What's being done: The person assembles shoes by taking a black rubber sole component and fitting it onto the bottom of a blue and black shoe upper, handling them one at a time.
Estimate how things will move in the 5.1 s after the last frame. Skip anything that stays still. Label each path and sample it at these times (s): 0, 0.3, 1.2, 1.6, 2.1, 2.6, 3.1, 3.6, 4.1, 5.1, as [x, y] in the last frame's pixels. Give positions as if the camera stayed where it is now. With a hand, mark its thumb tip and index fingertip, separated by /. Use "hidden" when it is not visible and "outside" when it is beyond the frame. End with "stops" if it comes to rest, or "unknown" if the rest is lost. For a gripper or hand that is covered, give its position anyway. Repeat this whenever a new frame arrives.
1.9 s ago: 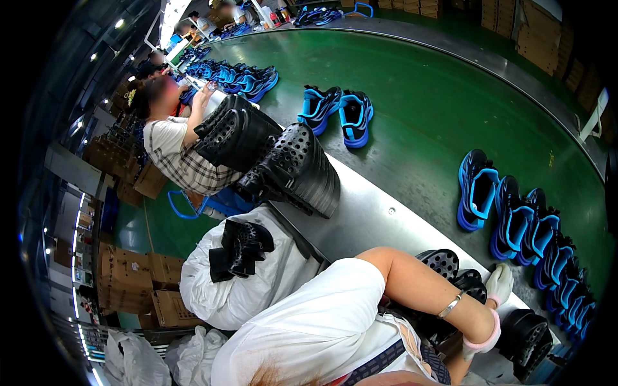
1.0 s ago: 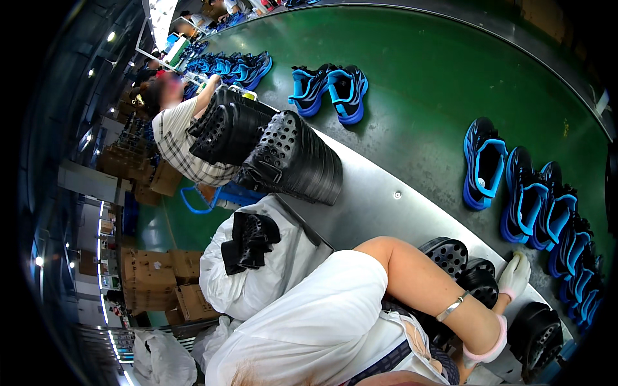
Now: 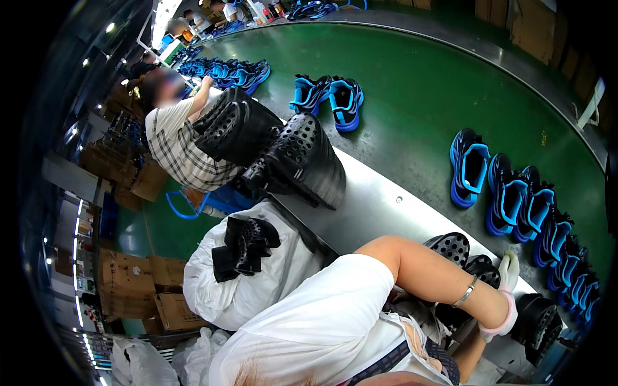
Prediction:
blue and black sneaker: [468, 169] [468, 169] [468, 169] [468, 169] [468, 169] [468, 169] [468, 169] [468, 169] [423, 132] [422, 138]
black perforated shoe insert: [449, 249] [449, 249] [449, 249] [439, 254] [435, 259] [412, 197] [420, 168] [444, 167] [437, 145] hidden
left hand: [489, 341]/[498, 336] [510, 315]/[512, 302] [423, 216]/[433, 209] [425, 223]/[433, 216] [428, 213]/[438, 209] [407, 165]/[430, 167] [411, 138]/[421, 144] [428, 162]/[430, 165] [433, 180]/[434, 168] [431, 181]/[423, 178]
right hand: [508, 257]/[507, 254] [511, 271]/[511, 263] [442, 296]/[462, 273] [421, 292]/[444, 276] [425, 301]/[450, 285] [416, 235]/[443, 212] [422, 194]/[443, 178] [444, 174]/[462, 175] [442, 148]/[456, 149] [429, 152]/[429, 152]

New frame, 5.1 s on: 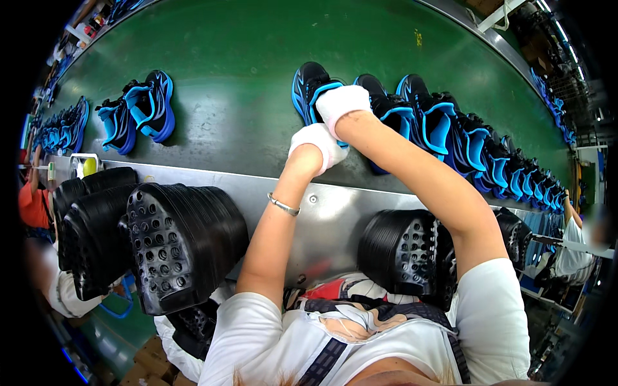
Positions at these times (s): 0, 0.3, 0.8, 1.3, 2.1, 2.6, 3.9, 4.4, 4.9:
blue and black sneaker: [315, 96] [311, 88] [306, 89] [282, 90] stops
blue and black sneaker: [382, 111] [382, 111] [382, 111] [382, 111] [382, 111] [382, 111] [348, 92] [338, 92] [335, 90]
black perforated shoe insert: [455, 265] [455, 265] [455, 265] [457, 253] [482, 252] [418, 190] [376, 108] hidden hidden
left hand: [347, 147]/[332, 144] [346, 141]/[331, 140] [351, 150]/[346, 127] [381, 216]/[395, 197] [376, 164]/[378, 155] [394, 162]/[420, 149] [374, 144]/[366, 129] [360, 149]/[357, 142] [355, 151]/[351, 145]
right hand: [332, 113]/[331, 111] [328, 112]/[333, 109] [474, 261]/[473, 253] [434, 296]/[449, 284] [454, 295]/[472, 282] [441, 254]/[450, 231] [386, 112]/[405, 112] [345, 113]/[353, 106] [337, 102]/[345, 98]

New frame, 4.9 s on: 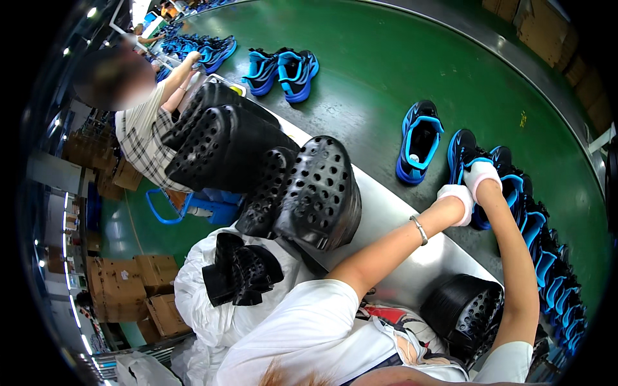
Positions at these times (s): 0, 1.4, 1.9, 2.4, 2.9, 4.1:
blue and black sneaker: [465, 161] [439, 160] stops
blue and black sneaker: [506, 180] [506, 180] [506, 180] [506, 180] [506, 180] [470, 161]
black perforated shoe insert: [477, 318] [477, 318] [472, 311] [475, 309] [485, 272] [511, 249]
left hand: [459, 217]/[457, 212] [448, 232]/[455, 219] [447, 240]/[453, 230] [483, 276]/[497, 269] [496, 261]/[504, 244] [477, 205]/[478, 187]
right hand: [464, 171]/[469, 171] [467, 347]/[483, 334] [456, 341]/[471, 332] [456, 358]/[478, 349] [471, 314]/[503, 284] [510, 275]/[519, 265]

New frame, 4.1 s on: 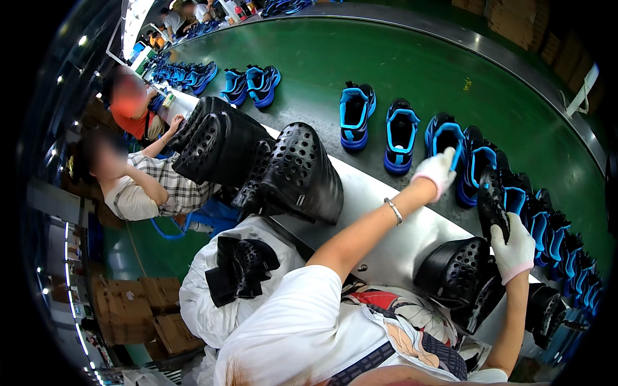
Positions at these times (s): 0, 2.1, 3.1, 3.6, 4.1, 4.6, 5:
blue and black sneaker: [444, 142] [432, 154] [431, 153] [402, 133] [390, 135] stops
blue and black sneaker: [476, 166] [476, 166] [476, 166] [476, 166] [448, 162] [441, 163] [437, 149]
black perforated shoe insert: [496, 275] [496, 275] [496, 275] [496, 275] [496, 275] [487, 292] [505, 294]
left hand: [452, 175]/[451, 158] [445, 207]/[441, 190] [441, 200]/[433, 195] [439, 172]/[436, 146] [446, 185]/[438, 175] [431, 189]/[434, 163] [448, 189]/[446, 168]
right hand: [496, 227]/[504, 217] [430, 156]/[430, 163] [442, 169]/[442, 167] [514, 245]/[517, 239] [491, 313]/[494, 305] [457, 325]/[480, 308] [479, 329]/[503, 312]

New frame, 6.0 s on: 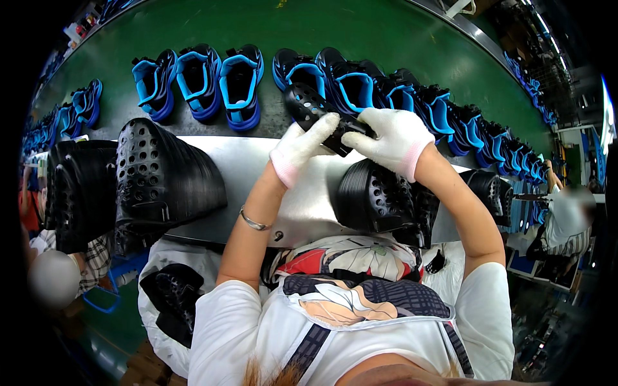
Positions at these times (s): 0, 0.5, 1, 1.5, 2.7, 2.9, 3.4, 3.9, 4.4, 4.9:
blue and black sneaker: [298, 74] [302, 82] [296, 79] [291, 81] [248, 88] [248, 90] [237, 91] stops
blue and black sneaker: [348, 83] [348, 83] [348, 83] [348, 83] [348, 83] [348, 83] [348, 83] [318, 94] [312, 86] [312, 86]
black perforated shoe insert: [323, 118] [325, 98] hidden hidden hidden hidden hidden hidden hidden hidden
black perforated shoe insert: [389, 196] [389, 196] [389, 196] [389, 196] [376, 191] [379, 191] [385, 196] [403, 186] [368, 175] [334, 149]
left hand: [333, 115]/[343, 120] [324, 126]/[316, 107] [328, 127]/[315, 128] [322, 129]/[310, 125] [262, 117]/[253, 117] [265, 121]/[254, 117] [324, 127]/[307, 98] [340, 125]/[330, 113] [326, 104]/[381, 119] [291, 109]/[311, 105]
right hand: [345, 138]/[370, 138] [343, 96]/[365, 94] [304, 95]/[310, 96] [316, 104]/[312, 100] [388, 227]/[389, 198] [388, 221]/[393, 194] [394, 229]/[400, 202] [404, 226]/[417, 193] [387, 219]/[395, 177] [362, 180]/[373, 149]

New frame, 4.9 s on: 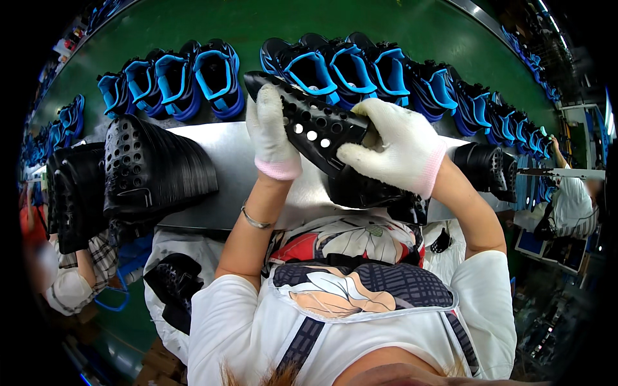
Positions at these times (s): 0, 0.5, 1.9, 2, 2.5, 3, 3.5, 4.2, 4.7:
blue and black sneaker: [301, 70] [301, 70] [283, 75] [284, 74] [279, 73] [257, 72] [243, 74] stops
black perforated shoe insert: [311, 123] [329, 96] hidden hidden hidden hidden hidden hidden hidden
black perforated shoe insert: [428, 183] [428, 183] [428, 183] [428, 183] [428, 183] [428, 183] [429, 179] [357, 137] [353, 114]
left hand: [264, 86]/[288, 81] [279, 73]/[310, 72] [327, 109]/[319, 110] [332, 108]/[318, 103] [312, 102]/[298, 106] [279, 92]/[273, 71] [319, 113]/[318, 96] [344, 123]/[375, 105] [342, 107]/[347, 92]
right hand: [346, 154]/[359, 121] [345, 114]/[370, 112] [304, 80]/[302, 77] [300, 79]/[301, 76] [349, 96]/[347, 80] [441, 211]/[441, 199] [419, 220]/[430, 197] [384, 194]/[385, 153] [370, 149]/[390, 124]

